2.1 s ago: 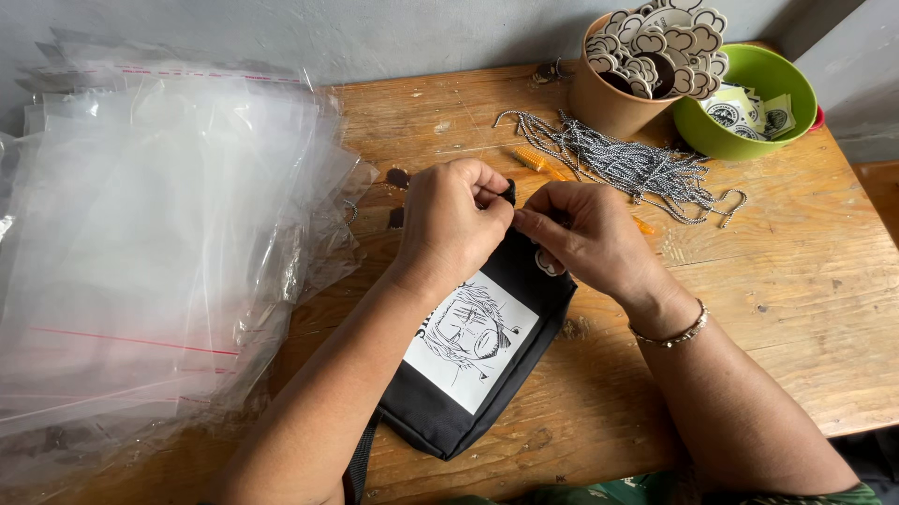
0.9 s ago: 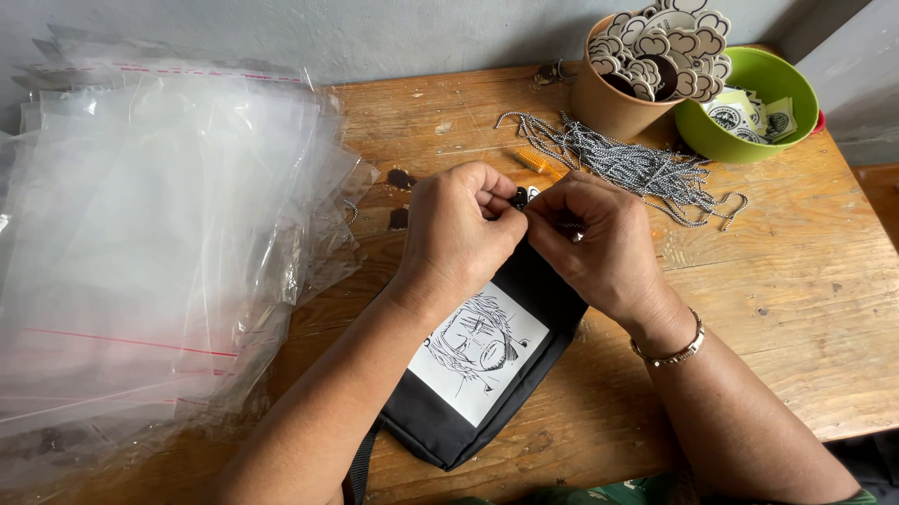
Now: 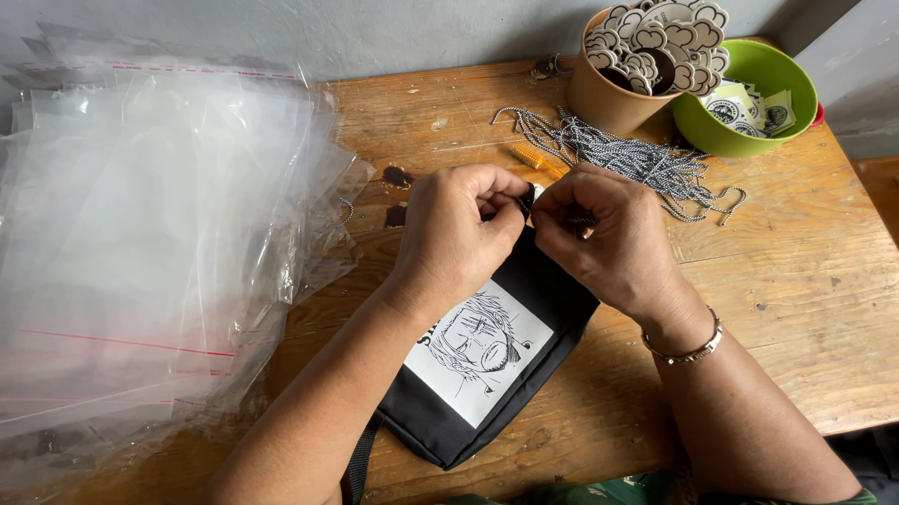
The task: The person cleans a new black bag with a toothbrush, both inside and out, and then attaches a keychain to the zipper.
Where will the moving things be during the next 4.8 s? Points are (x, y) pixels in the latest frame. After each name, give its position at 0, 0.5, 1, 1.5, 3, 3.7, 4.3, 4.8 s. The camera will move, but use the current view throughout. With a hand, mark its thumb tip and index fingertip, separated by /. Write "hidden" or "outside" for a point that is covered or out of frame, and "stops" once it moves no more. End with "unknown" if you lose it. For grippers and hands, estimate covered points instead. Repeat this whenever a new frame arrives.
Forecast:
black zippered bag with white print: (478, 344) (485, 344) (487, 340) (490, 341) (503, 349) (506, 365) (492, 362) (497, 360)
skull-and-crossbones keychain: (583, 227) (589, 229) (596, 232) (599, 233) hidden hidden (590, 285) hidden
left hand: (513, 204)/(527, 189) (523, 201)/(532, 183) (528, 204)/(535, 187) (529, 204)/(540, 186) (543, 215)/(557, 194) (553, 237)/(551, 209) (534, 242)/(530, 200) (540, 234)/(537, 181)
right hand: (533, 216)/(543, 217) (543, 212)/(553, 218) (539, 217)/(550, 218) (543, 215)/(557, 216) (576, 242)/(577, 245) (583, 245)/(583, 247) (567, 260)/(564, 247) (567, 242)/(560, 235)

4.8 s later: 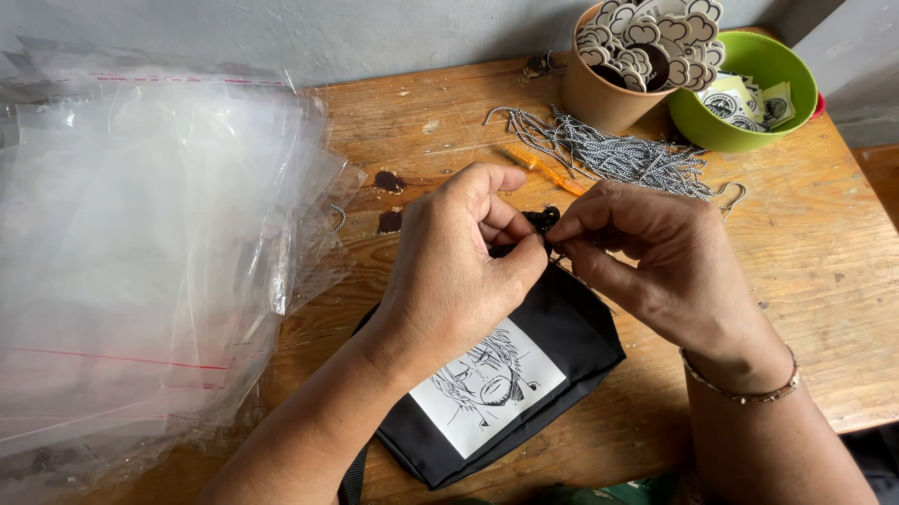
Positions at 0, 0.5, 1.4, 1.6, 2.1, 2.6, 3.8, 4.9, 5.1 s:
black zippered bag with white print: (490, 370) (491, 370) (493, 366) (494, 367) (495, 368) (488, 372) (474, 370) stops
left hand: (532, 241)/(528, 186) (532, 238)/(529, 180) (531, 237)/(526, 175) (530, 233)/(527, 172) (533, 237)/(529, 178) (538, 250)/(532, 176) (514, 244)/(515, 258) stops
right hand: (560, 248)/(552, 241) (551, 241)/(553, 234) (558, 238)/(549, 240) (556, 232)/(551, 230) (553, 230)/(547, 232) (558, 252)/(551, 250) (540, 239)/(542, 241) (534, 250)/(534, 250) (540, 254)/(540, 257)

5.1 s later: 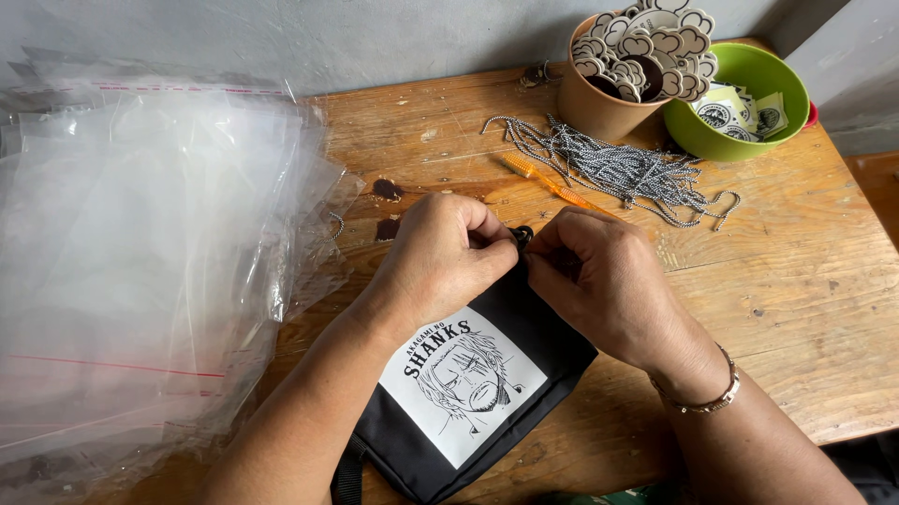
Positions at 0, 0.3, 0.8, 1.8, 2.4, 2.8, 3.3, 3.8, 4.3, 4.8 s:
black zippered bag with white print: (469, 376) (470, 376) (464, 367) (469, 373) (467, 386) (461, 379) (464, 360) (458, 351) (469, 330) (469, 335)
skull-and-crossbones keychain: hidden hidden hidden hidden (543, 285) (552, 284) (542, 271) (526, 355) (520, 280) (558, 378)
left hand: (505, 250)/(506, 263) (510, 256)/(515, 266) (503, 241)/(508, 223) (532, 231)/(504, 225) (498, 264)/(481, 279) (503, 254)/(496, 256) (502, 230)/(498, 216) (494, 230)/(494, 228) (492, 200)/(494, 199) (484, 207)/(453, 233)
right hand: (536, 263)/(536, 266) (534, 260)/(539, 269) (524, 245)/(519, 245) (522, 258)/(519, 253) (523, 245)/(523, 250) (530, 256)/(529, 257) (545, 265)/(548, 277) (496, 286)/(498, 295) (503, 222)/(502, 222) (541, 331)/(551, 340)

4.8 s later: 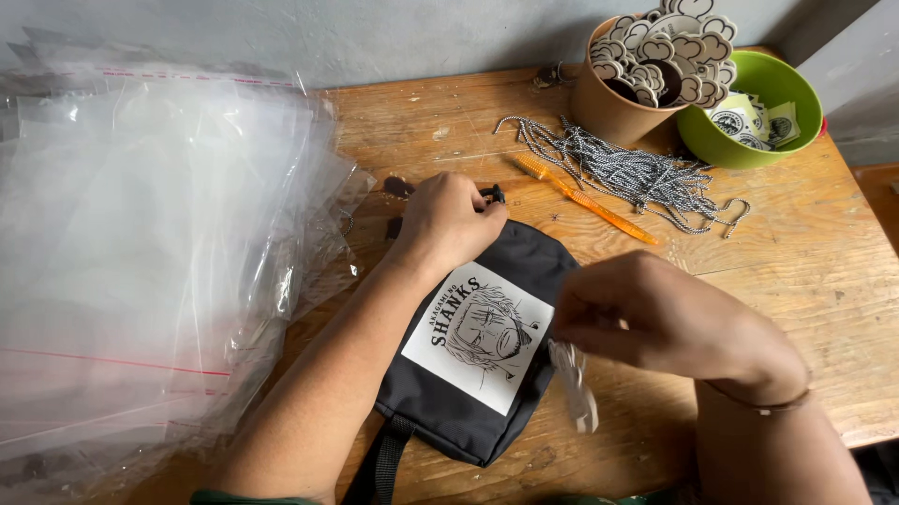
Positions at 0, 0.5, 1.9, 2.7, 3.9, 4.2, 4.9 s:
black zippered bag with white print: (478, 338) (485, 349) (483, 356) (480, 351) (485, 349) (488, 338) (497, 337)
skull-and-crossbones keychain: (575, 384) (497, 310) (497, 289) (498, 279) (487, 277) (492, 272) (513, 289)
left hand: (496, 210)/(465, 234) (512, 220)/(514, 213) (463, 224)/(485, 232) (468, 227)/(479, 229) (464, 226)/(469, 227) (484, 213)/(486, 212) (492, 217)/(501, 219)
right hand: (558, 337)/(568, 346) (518, 245)/(516, 249) (499, 245)/(501, 240) (497, 241)/(497, 238) (494, 241)/(495, 237) (516, 219)/(512, 217) (515, 236)/(513, 230)

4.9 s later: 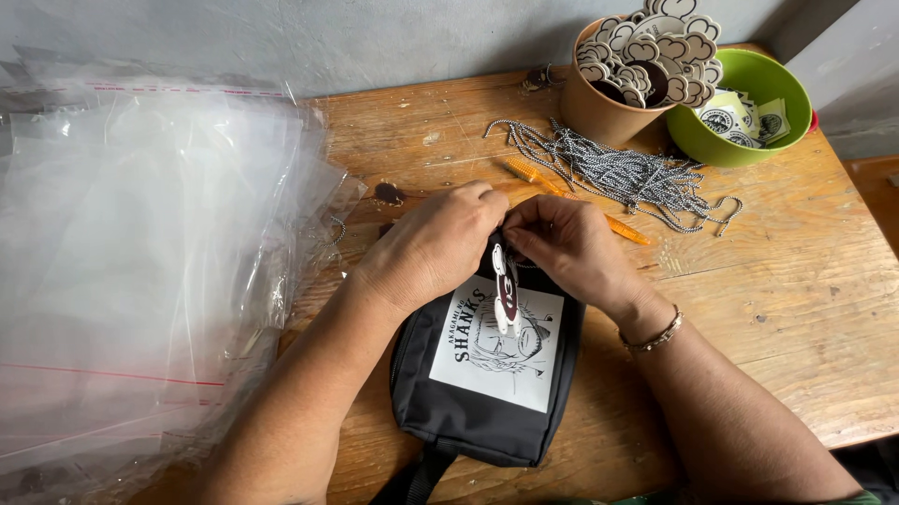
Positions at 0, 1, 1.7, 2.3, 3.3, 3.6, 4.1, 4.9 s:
black zippered bag with white print: (490, 341) (533, 328) (531, 328) (532, 320) (534, 325) (535, 324) (545, 332) (553, 331)
skull-and-crossbones keychain: (506, 292) (520, 294) (521, 295) (524, 288) (525, 291) (528, 289) (542, 296) (549, 296)
left hand: (482, 220)/(492, 222) (473, 236)/(485, 240) (473, 257)/(455, 241) (463, 239)/(477, 223) (474, 221)/(477, 227) (477, 219)/(486, 221) (497, 217)/(505, 214) (495, 223)/(504, 230)
right hand: (507, 239)/(505, 233) (515, 226)/(517, 225) (509, 229)/(507, 227) (507, 225)/(505, 221) (508, 227)/(504, 224) (512, 219)/(508, 214) (521, 212)/(519, 207) (523, 210)/(520, 207)

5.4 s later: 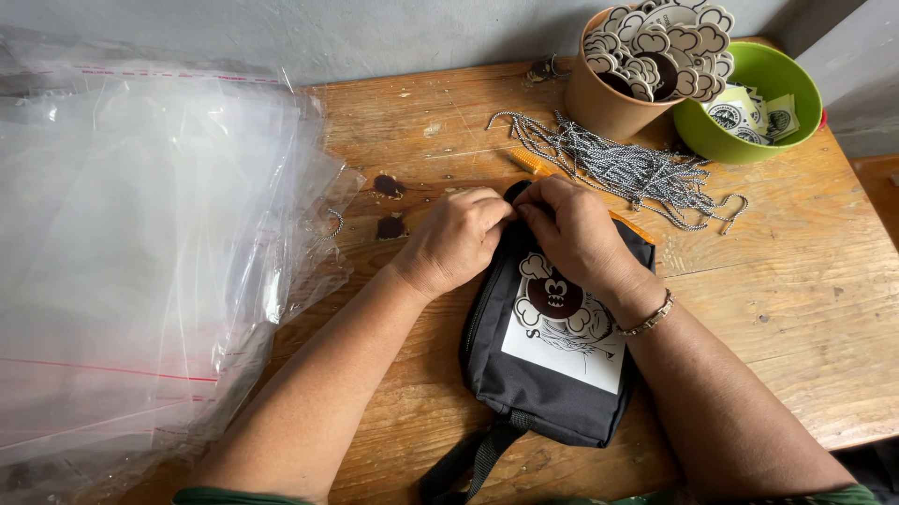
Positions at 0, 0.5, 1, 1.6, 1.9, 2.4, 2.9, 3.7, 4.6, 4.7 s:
left hand: (497, 219)/(508, 221) (500, 220)/(508, 219) (505, 220)/(507, 208) (506, 214)/(506, 209) (511, 213)/(508, 217) (521, 215)/(510, 218) (531, 212)/(514, 218) (518, 214)/(511, 216) (559, 279)/(525, 240) (561, 285)/(527, 253)
right hand: (520, 208)/(519, 205) (520, 216)/(517, 212) (519, 218)/(517, 215) (522, 214)/(519, 209) (521, 211)/(518, 206) (536, 209)/(529, 203) (540, 200)/(536, 197) (555, 225)/(542, 216) (556, 227)/(554, 222) (559, 230)/(559, 223)

